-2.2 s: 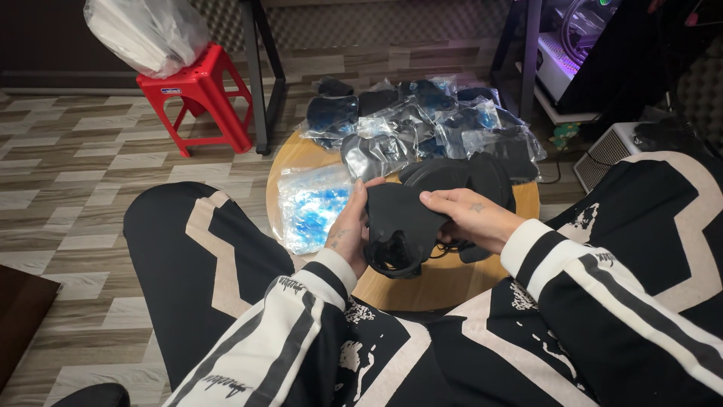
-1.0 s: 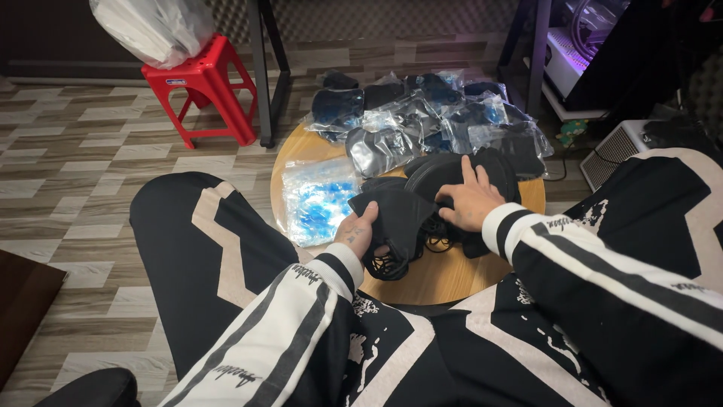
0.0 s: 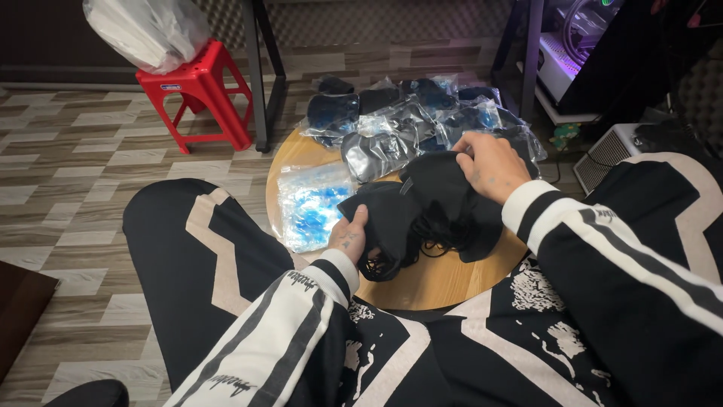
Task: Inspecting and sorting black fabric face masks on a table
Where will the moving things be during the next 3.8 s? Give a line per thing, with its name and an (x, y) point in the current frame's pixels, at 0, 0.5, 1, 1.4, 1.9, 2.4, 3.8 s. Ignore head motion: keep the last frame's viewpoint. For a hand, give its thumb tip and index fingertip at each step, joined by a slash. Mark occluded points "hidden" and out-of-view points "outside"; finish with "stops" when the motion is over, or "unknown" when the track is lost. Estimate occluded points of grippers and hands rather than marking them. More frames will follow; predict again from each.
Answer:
stack of black face masks: (382, 224) (382, 228) (396, 227) (403, 224) (399, 218) (401, 219) (389, 227)
black face mask: (441, 190) (405, 224) (402, 218) hidden hidden hidden hidden
left hand: (360, 208)/(352, 217) (382, 190)/(375, 198) (397, 195)/(390, 199) (382, 178)/(384, 206) (351, 173)/(377, 168) (367, 171)/(388, 183) (369, 211)/(364, 220)
right hand: (463, 158)/(457, 154) (420, 200)/(409, 207) (425, 195)/(428, 189) (427, 196)/(429, 184) (423, 190)/(417, 203) (421, 185)/(416, 195) (451, 190)/(457, 190)

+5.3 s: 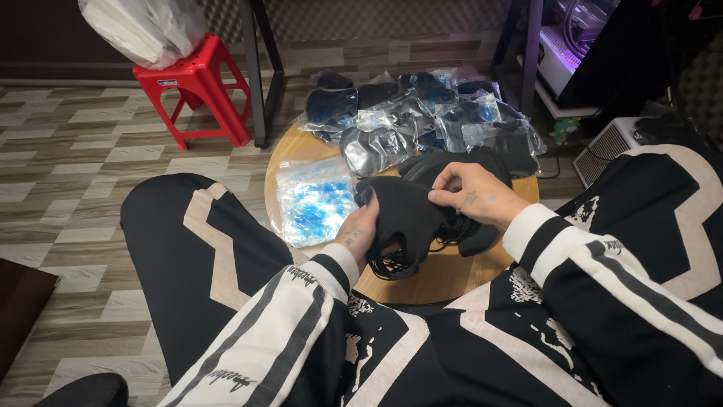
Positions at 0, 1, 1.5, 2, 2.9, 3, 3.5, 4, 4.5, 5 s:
stack of black face masks: (400, 223) (399, 216) (400, 218) (402, 222) (427, 201) (425, 202) (425, 203) (424, 205) (423, 201) (451, 156)
clear plastic bag: (315, 201) (315, 201) (315, 201) (315, 201) (315, 201) (315, 201) (319, 193) (320, 193) (315, 159) (363, 198)
left hand: (405, 178)/(404, 205) (355, 166)/(383, 165) (366, 161)/(385, 178) (389, 194)/(385, 199) (316, 199)/(290, 201) (312, 200)/(288, 201) (290, 193)/(284, 188) (307, 175)/(302, 174) (321, 146)/(312, 146) (378, 185)/(365, 180)
right hand: (431, 198)/(434, 193) (422, 191)/(412, 208) (417, 187)/(412, 202) (408, 186)/(413, 193) (424, 191)/(435, 190) (427, 191)/(434, 191) (426, 194)/(431, 194) (422, 197)/(427, 195) (422, 194)/(427, 186) (454, 141)/(458, 130)

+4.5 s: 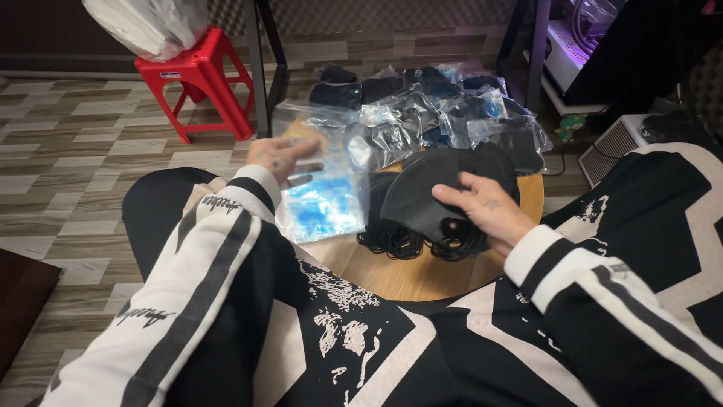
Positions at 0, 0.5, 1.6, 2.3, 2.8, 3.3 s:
stack of black face masks: (427, 198) (456, 153) (430, 187) (409, 191) (388, 181) (392, 150)
clear plastic bag: (320, 158) (367, 200) (400, 194) (406, 192) (387, 178) (384, 142)
left hand: (324, 141)/(314, 141) (381, 182)/(368, 176) (416, 191)/(401, 183) (393, 182)/(381, 175) (378, 164)/(362, 161) (360, 130)/(358, 142)
right hand: (426, 191)/(431, 183) (459, 137)/(463, 126) (429, 201)/(426, 193) (431, 192)/(432, 188) (444, 170)/(441, 170) (411, 195)/(407, 202)

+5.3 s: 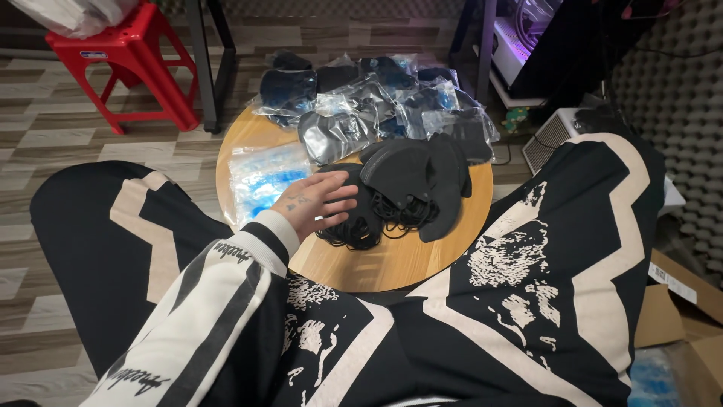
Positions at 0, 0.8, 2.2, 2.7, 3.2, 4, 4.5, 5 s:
stack of black face masks: hidden hidden hidden hidden (391, 178) (399, 187) (342, 214) (343, 214)
left hand: (344, 175)/(345, 176) (348, 184)/(348, 183) (335, 198)/(335, 195) (335, 203)/(336, 201) (336, 207)/(338, 205) (356, 175)/(347, 183) (343, 205)/(332, 210) (346, 205)/(337, 209)
right hand: (691, 89)/(676, 85) (657, 150)/(646, 145) (592, 77)/(584, 77) (450, 142)/(447, 132) (413, 182)/(418, 145) (423, 159)/(421, 155) (401, 192)/(395, 188) (407, 190)/(401, 181)

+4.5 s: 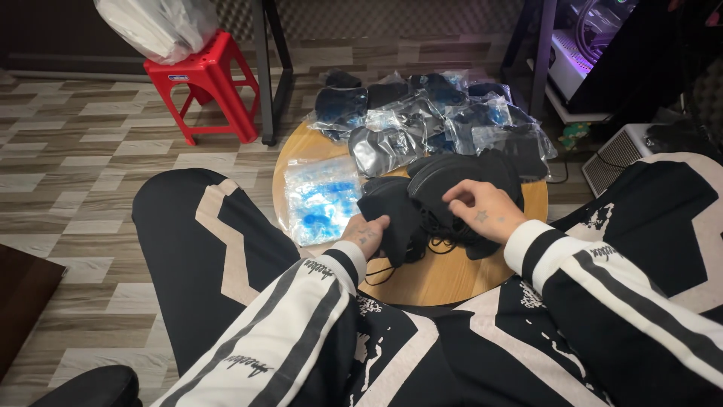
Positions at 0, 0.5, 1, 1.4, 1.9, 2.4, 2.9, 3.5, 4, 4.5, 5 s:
stack of black face masks: (392, 224) (394, 224) (395, 224) (393, 224) (386, 213) (401, 223) (407, 219) (410, 217) (413, 227) (395, 224) (393, 224)
black face mask: (443, 183) (443, 183) (443, 183) (449, 193) (456, 202) (406, 217) hidden hidden hidden hidden hidden
left hand: (395, 216)/(383, 220) (399, 215)/(388, 220) (397, 216)/(387, 219) (393, 215)/(382, 219) (380, 200)/(370, 209) (391, 185)/(392, 206) (395, 179)/(390, 204) (375, 173)/(390, 169) (402, 184)/(407, 198) (386, 206)/(377, 217) (383, 207)/(375, 217)
right hand: (454, 205)/(447, 201) (459, 204)/(452, 195) (464, 191)/(466, 179) (474, 171)/(472, 166) (475, 181)/(473, 181) (434, 201)/(440, 198) (435, 199)/(434, 199) (436, 194)/(428, 204) (431, 198)/(425, 205) (451, 203)/(450, 197) (457, 195)/(459, 184)

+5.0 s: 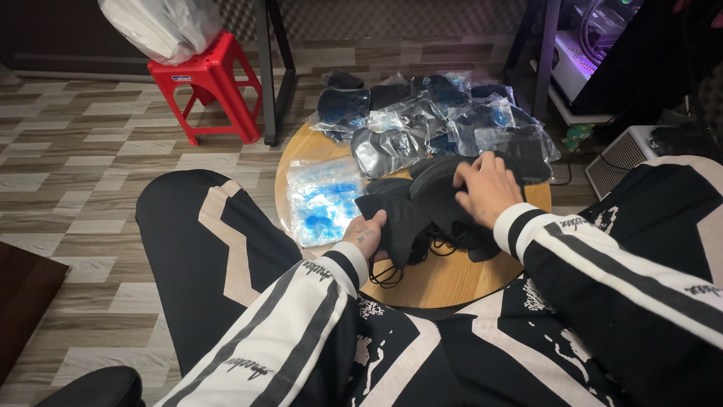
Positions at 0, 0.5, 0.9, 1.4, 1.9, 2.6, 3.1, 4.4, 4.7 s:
stack of black face masks: (395, 225) (395, 225) (385, 219) (401, 227) (413, 222) (415, 220) (406, 225) (396, 223) (387, 219)
black face mask: (442, 191) (451, 191) (453, 203) (407, 219) hidden hidden hidden hidden hidden
left hand: (385, 208)/(377, 218) (385, 206)/(376, 217) (378, 203)/(369, 215) (400, 198)/(391, 211) (392, 176)/(393, 202) (376, 175)/(399, 173) (396, 201)/(382, 215) (389, 203)/(380, 216) (376, 201)/(368, 214)
right hand: (459, 196)/(461, 186) (477, 161)/(474, 158) (468, 182)/(468, 182) (434, 203)/(438, 199) (443, 200)/(446, 196) (434, 195)/(423, 205) (435, 199)/(434, 203) (472, 183)/(472, 173) (478, 165)/(476, 161)

